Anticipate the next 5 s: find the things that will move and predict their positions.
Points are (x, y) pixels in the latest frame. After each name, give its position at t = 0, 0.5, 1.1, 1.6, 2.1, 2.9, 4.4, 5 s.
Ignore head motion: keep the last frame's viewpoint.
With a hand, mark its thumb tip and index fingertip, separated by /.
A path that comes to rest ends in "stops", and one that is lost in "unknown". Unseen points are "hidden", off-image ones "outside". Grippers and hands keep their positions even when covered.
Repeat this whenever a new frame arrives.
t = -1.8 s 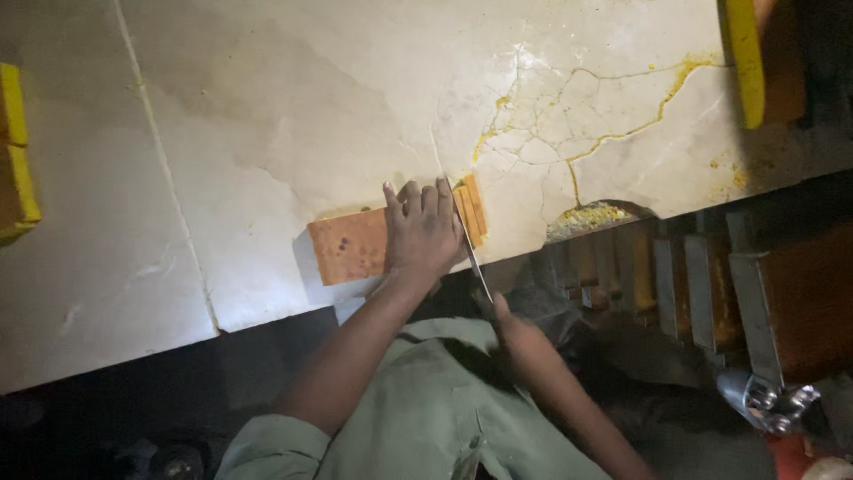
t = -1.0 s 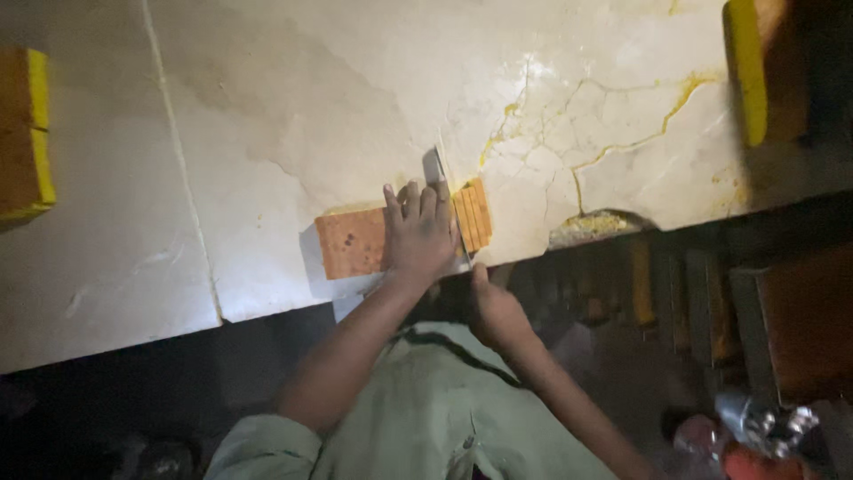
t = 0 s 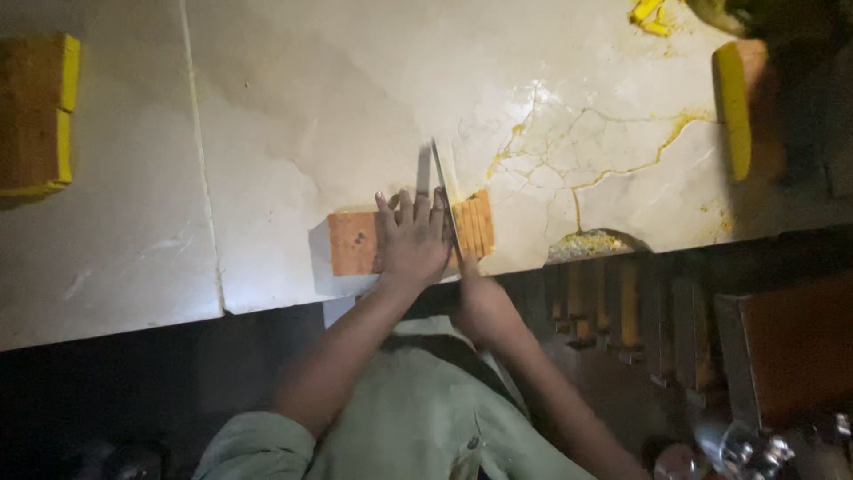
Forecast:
long knife: (454, 229) (445, 214) (441, 237) (456, 294) (435, 250) (448, 301) (417, 285) (419, 298)
left hand: (446, 229)/(433, 189) (435, 226)/(423, 184) (431, 227)/(416, 185) (423, 230)/(411, 188) (417, 229)/(405, 186) (408, 232)/(394, 189) (390, 232)/(374, 192) (381, 234)/(368, 192)
right hand: (469, 311)/(475, 262) (454, 280)/(465, 237) (449, 313)/(460, 274) (455, 377)/(472, 334) (448, 331)/(456, 282) (459, 348)/(459, 346) (429, 358)/(432, 312) (403, 392)/(425, 338)

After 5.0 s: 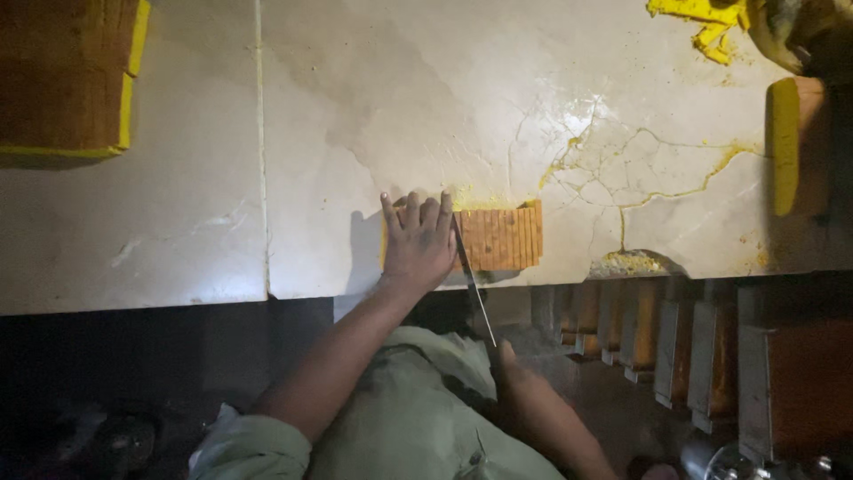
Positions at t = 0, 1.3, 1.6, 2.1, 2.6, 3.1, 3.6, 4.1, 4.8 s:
long knife: (481, 304) (441, 225) (444, 273) (444, 255) (435, 206) (433, 266) (444, 301) (411, 197) (406, 200)
left hand: (451, 237)/(443, 194) (433, 227)/(425, 188) (431, 229)/(422, 187) (430, 232)/(423, 188) (425, 231)/(416, 183) (421, 236)/(410, 189) (414, 232)/(407, 190) (409, 229)/(399, 188) (403, 230)/(392, 187)
right hand: (461, 395)/(483, 343) (442, 303)/(454, 261) (459, 344)/(463, 301) (445, 346)/(460, 288) (442, 284)/(452, 254) (440, 335)/(444, 310) (434, 370)/(449, 341) (415, 278)/(425, 246) (408, 275)/(420, 242)

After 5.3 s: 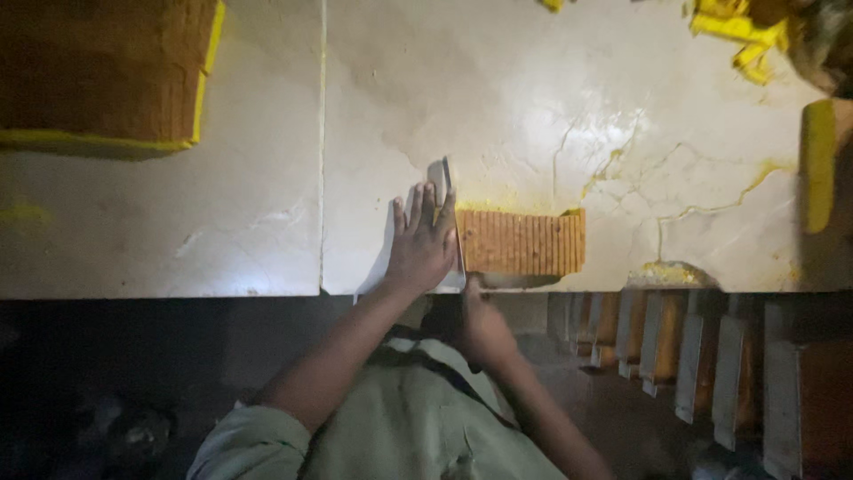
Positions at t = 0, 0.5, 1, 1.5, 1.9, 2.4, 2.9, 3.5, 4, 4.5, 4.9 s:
long knife: (460, 247) (475, 307) (460, 203) (462, 306) (446, 241) (601, 205) (467, 222) (449, 236) (452, 284) (516, 230) (601, 228)
small yellow cake end slice: hidden hidden hidden hidden hidden hidden hidden hidden hidden (417, 230) (367, 98)
left hand: (451, 234)/(447, 189) (447, 238)/(444, 192) (443, 238)/(433, 191) (440, 241)/(436, 196) (433, 236)/(423, 192) (404, 277)/(406, 245) (428, 243)/(422, 212) (437, 241)/(432, 199) (441, 243)/(437, 201) (422, 251)/(413, 207) (426, 97)/(416, 71)
right hand: (459, 324)/(475, 280) (467, 396)/(490, 336) (451, 286)/(477, 241) (450, 384)/(471, 349) (444, 307)/(458, 289) (602, 260)/(609, 249) (465, 291)/(482, 257) (418, 327)/(451, 298) (419, 359)/(459, 318) (485, 304)/(501, 278) (587, 289)/(597, 278)

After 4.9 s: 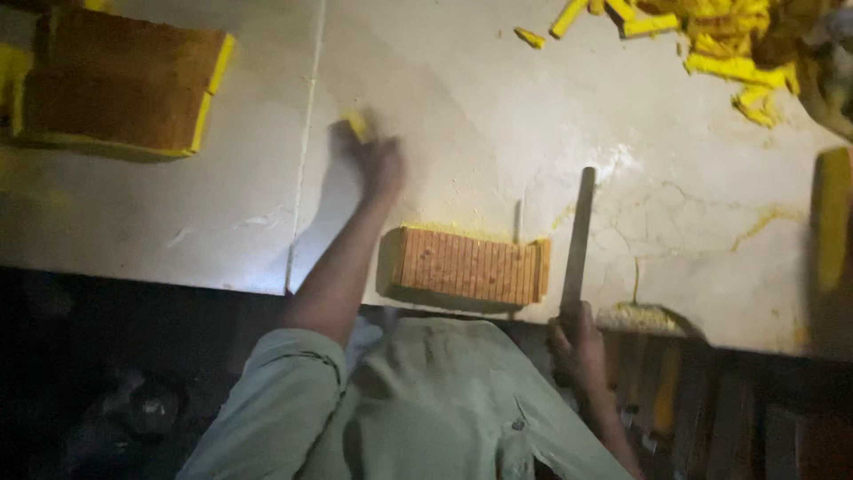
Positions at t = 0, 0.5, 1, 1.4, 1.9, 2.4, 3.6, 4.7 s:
long knife: (576, 264) (504, 200) (214, 178) (309, 168) (657, 204) (614, 365) (741, 392) (604, 320)
brown cake loaf with dark spots: (471, 265) (433, 245) (144, 205) (148, 187) (149, 169) stops
brown cake loaf with cracked top: (834, 220) (834, 220) (834, 220) (834, 220) (834, 220) (834, 220) (747, 213) (511, 234)
small yellow cake end slice: (356, 124) (554, 56) stops
left hand: (401, 127)/(393, 103) (393, 276)/(369, 240) (112, 188)/(80, 191) (93, 168)/(78, 174) (257, 226)/(220, 209) (573, 326)/(604, 303) (789, 244)/outside (567, 282)/(603, 223)
right hand: (556, 324)/(569, 314) (510, 255)/(511, 245) (251, 228)/(235, 198) (347, 211)/(342, 187) (648, 240)/(655, 235) (610, 408)/(609, 408) (728, 431)/(732, 441) (589, 372)/(601, 357)

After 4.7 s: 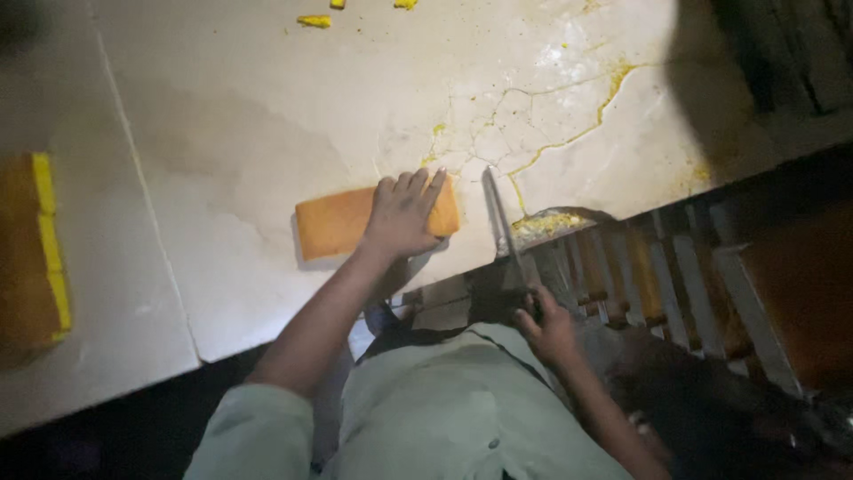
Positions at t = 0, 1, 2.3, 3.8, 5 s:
long knife: (512, 253) (461, 308) (460, 246) (421, 259) (416, 144)
brown cake loaf with cracked top: (377, 217) (356, 261) (350, 207) (345, 195) (228, 88)
long yellow cake trimming: hidden hidden hidden (373, 164) outside
left hand: (441, 238)/(441, 168) (424, 242)/(406, 206) (341, 169)/(315, 129) (389, 255)/(372, 215) (272, 93)/(219, 26)
right hand: (518, 309)/(526, 289) (475, 377)/(479, 345) (466, 306)/(477, 287) (436, 307)/(436, 274) (460, 158)/(456, 165)

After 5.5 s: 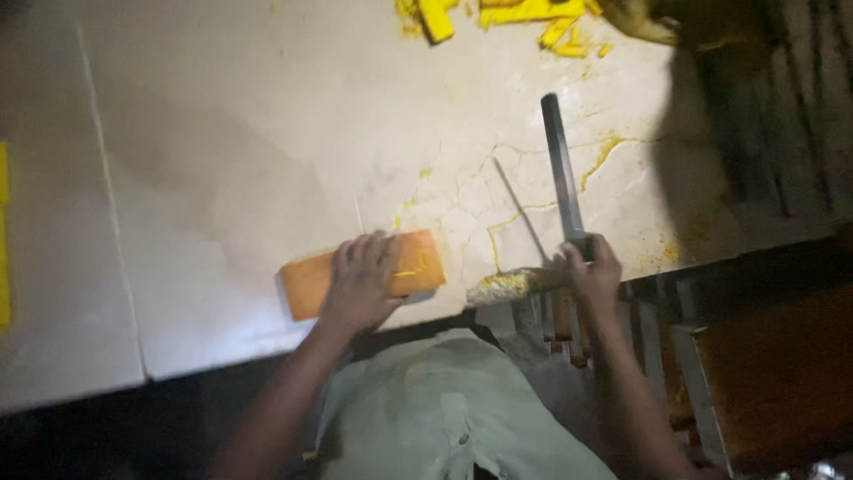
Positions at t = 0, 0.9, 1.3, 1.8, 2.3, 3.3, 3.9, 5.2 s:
long knife: (568, 203) (416, 249) (418, 260) (430, 292) (420, 248) (410, 252) (429, 321) (404, 304)
brown cake loaf with cracked top: (363, 275) (341, 289) (340, 292) (342, 295) (341, 290) (344, 286) stops
left hand: (401, 303)/(394, 237) (407, 279)/(395, 245) (408, 280)/(400, 248) (411, 281)/(398, 246) (405, 277)/(390, 235) (398, 273)/(385, 232) (401, 281)/(386, 245) (387, 275)/(373, 238)
right hand: (565, 243)/(575, 240) (424, 315)/(433, 299) (419, 338)/(438, 309) (449, 366)/(453, 332) (414, 325)/(433, 300) (427, 315)/(432, 285) (444, 405)/(446, 351) (417, 374)/(425, 322)

